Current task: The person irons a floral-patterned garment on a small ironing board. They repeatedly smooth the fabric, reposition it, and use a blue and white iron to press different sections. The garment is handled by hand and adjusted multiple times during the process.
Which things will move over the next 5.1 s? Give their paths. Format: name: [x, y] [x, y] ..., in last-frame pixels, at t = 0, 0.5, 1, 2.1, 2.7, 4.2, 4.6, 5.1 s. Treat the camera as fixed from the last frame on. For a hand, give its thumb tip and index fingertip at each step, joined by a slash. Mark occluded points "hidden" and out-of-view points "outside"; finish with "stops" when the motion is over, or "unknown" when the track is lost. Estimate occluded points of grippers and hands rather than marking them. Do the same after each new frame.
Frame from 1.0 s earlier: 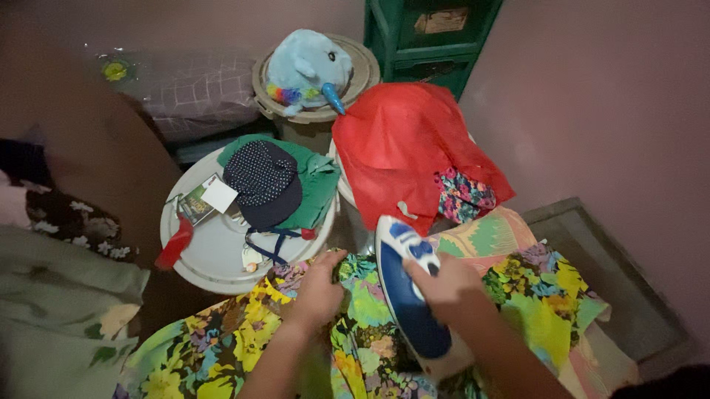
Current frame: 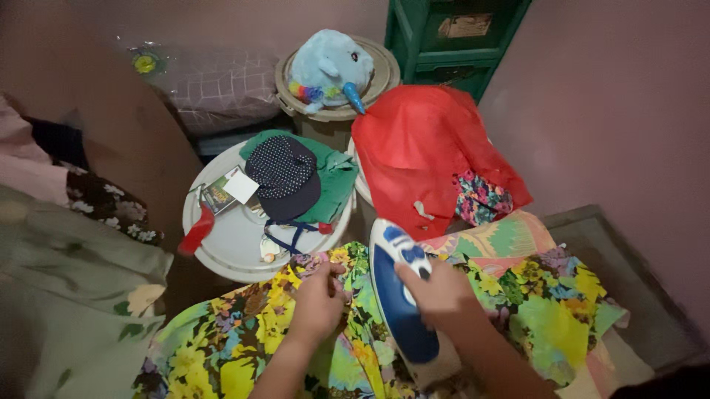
blue and white iron: [410, 301] [404, 328] [405, 337] [404, 295] [408, 313] [395, 350] [394, 338] [398, 301]
yellow floral garment: [364, 332] [353, 334] [348, 347] [349, 357] [357, 351] [350, 349] stops
left hand: [345, 294]/[341, 273] [340, 290]/[339, 271] [339, 289]/[340, 273] [338, 292]/[341, 276] [335, 289]/[337, 274] [334, 296]/[329, 283] [327, 293]/[331, 280] [328, 296]/[333, 282]
right hand: [399, 266]/[413, 286] [402, 303]/[421, 317] [399, 298]/[415, 320] [400, 256]/[414, 285] [400, 275]/[414, 292] [388, 332]/[405, 340] [390, 322]/[393, 300] [392, 266]/[413, 282]

